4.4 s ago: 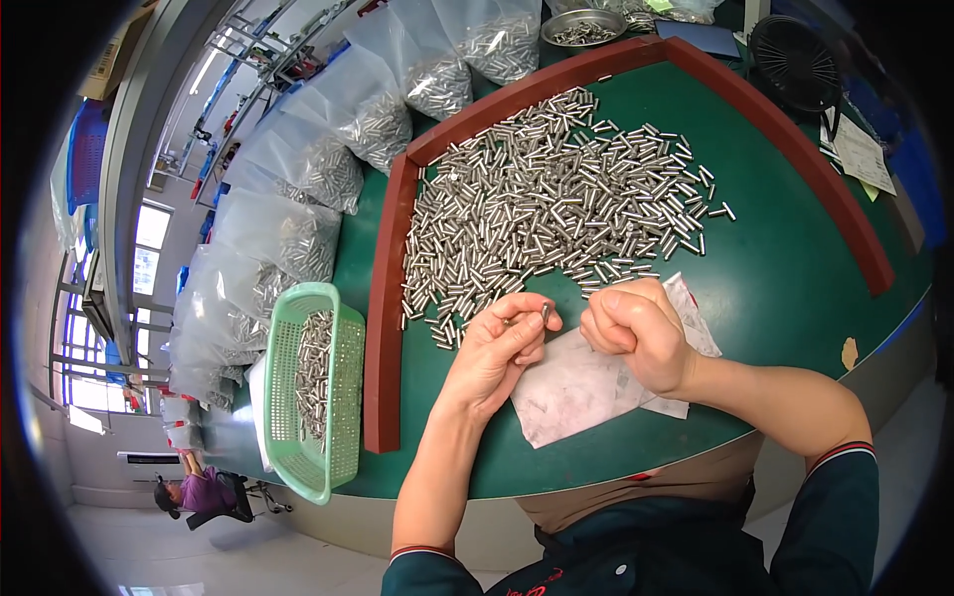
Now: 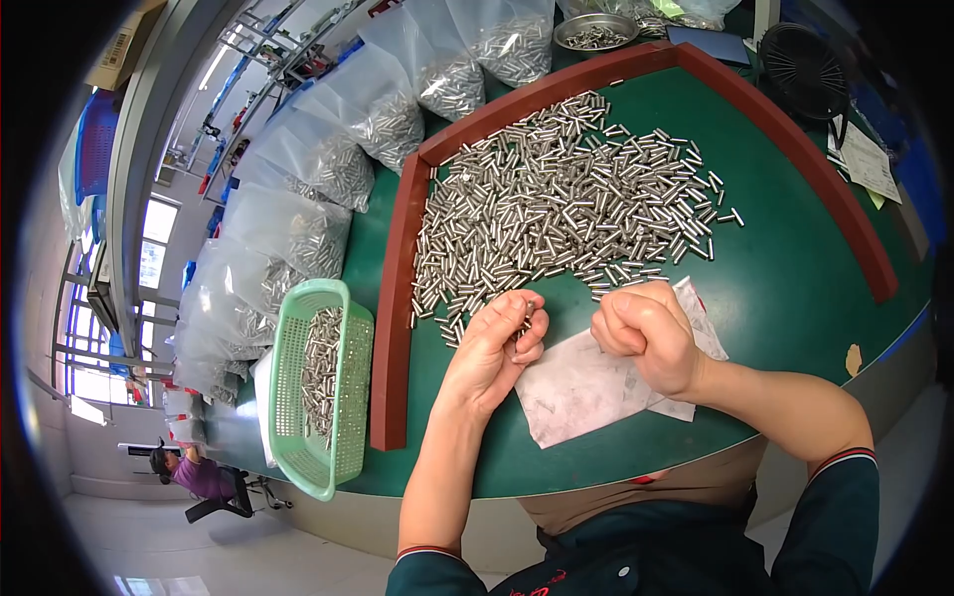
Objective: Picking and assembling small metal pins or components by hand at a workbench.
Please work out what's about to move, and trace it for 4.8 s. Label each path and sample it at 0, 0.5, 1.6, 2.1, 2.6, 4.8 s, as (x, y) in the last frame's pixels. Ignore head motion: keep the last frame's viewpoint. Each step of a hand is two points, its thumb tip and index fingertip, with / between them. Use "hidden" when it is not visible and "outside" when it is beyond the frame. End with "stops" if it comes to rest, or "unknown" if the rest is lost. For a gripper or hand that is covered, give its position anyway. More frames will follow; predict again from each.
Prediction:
handful of metal pins: (523, 323) hidden hidden hidden (503, 331) hidden
left hand: (509, 295)/(528, 308) (529, 288)/(516, 286) (529, 309)/(543, 306) (532, 314)/(539, 310) (489, 289)/(507, 311) (530, 280)/(529, 289)

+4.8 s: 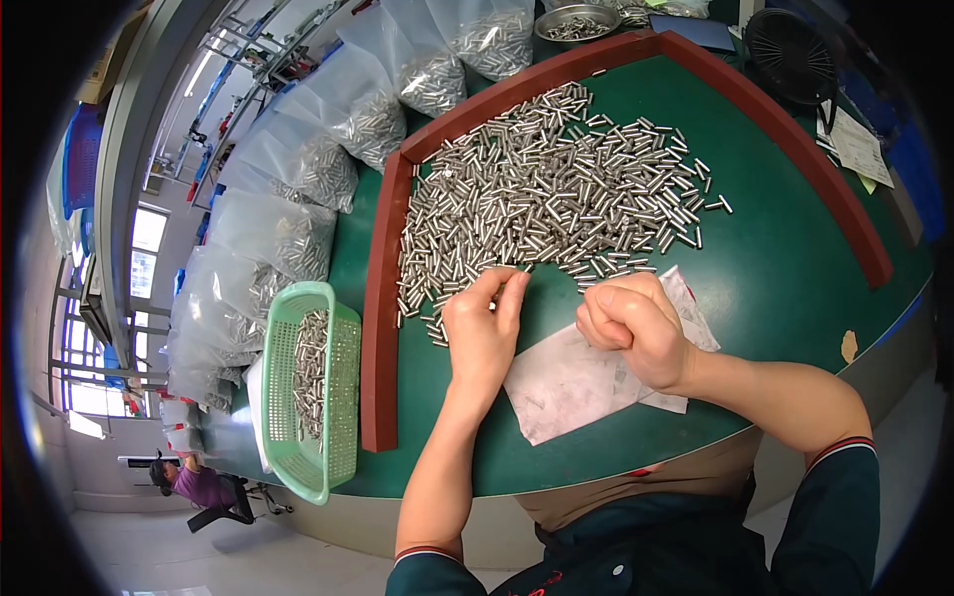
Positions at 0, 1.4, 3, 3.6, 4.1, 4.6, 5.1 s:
handful of metal pins: hidden hidden hidden (468, 326) (480, 326) (500, 335) (520, 344)
small metal pin: hidden hidden hidden hidden (519, 315) (549, 317) (537, 310)
left hand: (515, 275)/(514, 284) (519, 299)/(531, 298) (518, 303)/(529, 297) (494, 315)/(486, 317) (507, 320)/(507, 324) (535, 317)/(546, 315) (523, 308)/(549, 310)

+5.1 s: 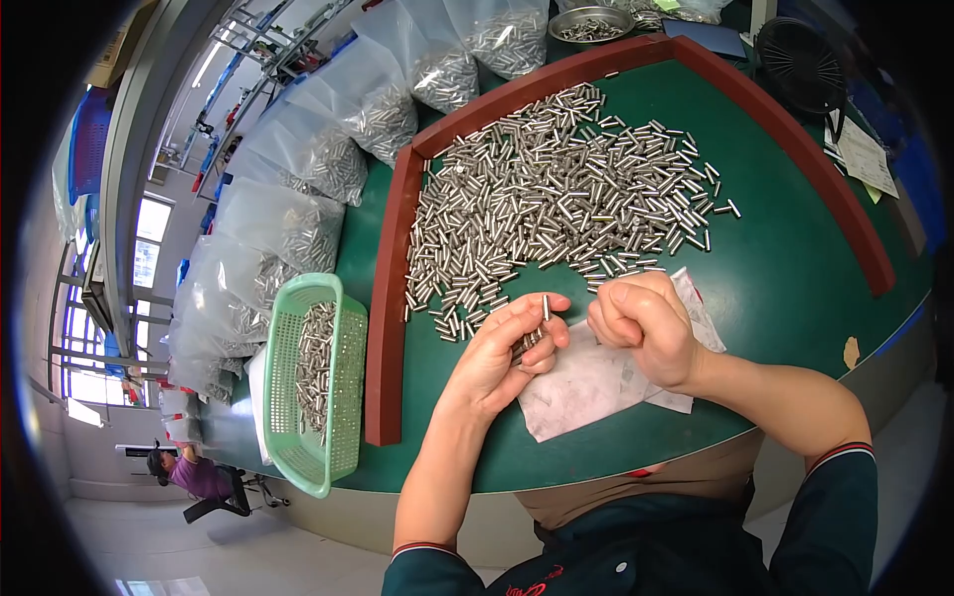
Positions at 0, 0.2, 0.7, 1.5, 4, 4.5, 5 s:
small metal pin: hidden hidden hidden (488, 325) (597, 343) stops
left hand: (533, 305)/(558, 307) (530, 304)/(556, 305) (258, 369)/(261, 359) (481, 330)/(477, 322) (585, 350)/(584, 345) stops
right hand: (610, 294)/(636, 338) (612, 295)/(638, 337) (610, 295)/(641, 335) (614, 294)/(645, 333) (632, 283)/(658, 328) stops

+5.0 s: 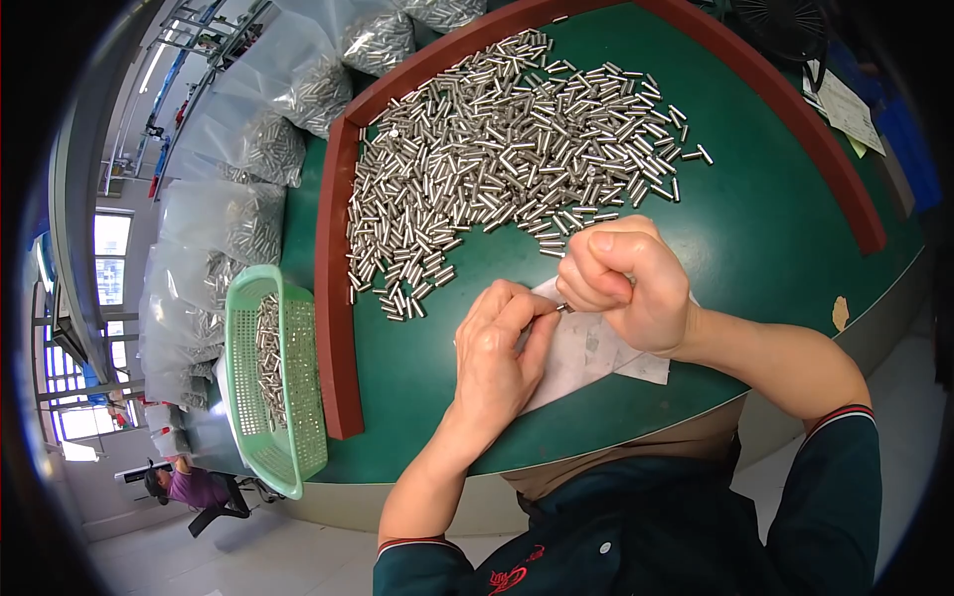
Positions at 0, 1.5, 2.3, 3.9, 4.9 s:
small metal pin: (560, 307) (492, 287) hidden hidden hidden
small metal pin: hidden hidden hidden (456, 268) (468, 286)
left hand: (546, 319)/(543, 314) (475, 287)/(496, 272) (442, 289)/(435, 284) (449, 277)/(444, 275) (452, 277)/(476, 269)

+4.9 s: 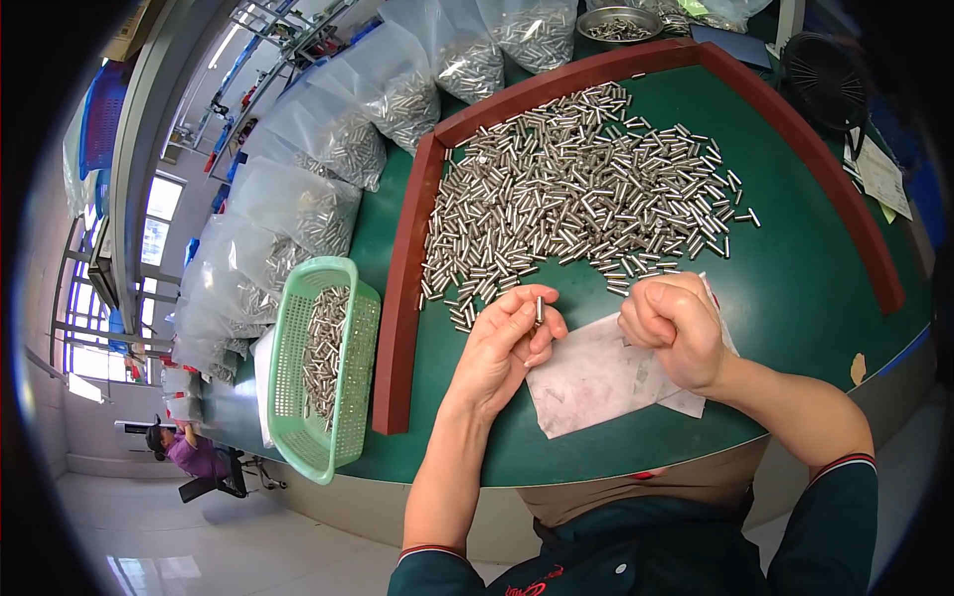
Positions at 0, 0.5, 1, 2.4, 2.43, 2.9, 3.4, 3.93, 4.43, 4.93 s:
small metal pin: hidden hidden hidden (516, 288) (516, 288) (534, 298) (548, 291) hidden hidden hidden
left hand: (527, 299)/(548, 296) (494, 300)/(487, 301) (526, 304)/(522, 299) (508, 297)/(495, 293) (512, 297)/(497, 293) (518, 289)/(523, 292) (528, 297)/(528, 295) (510, 286)/(503, 278) (538, 290)/(524, 287) (521, 295)/(522, 289)

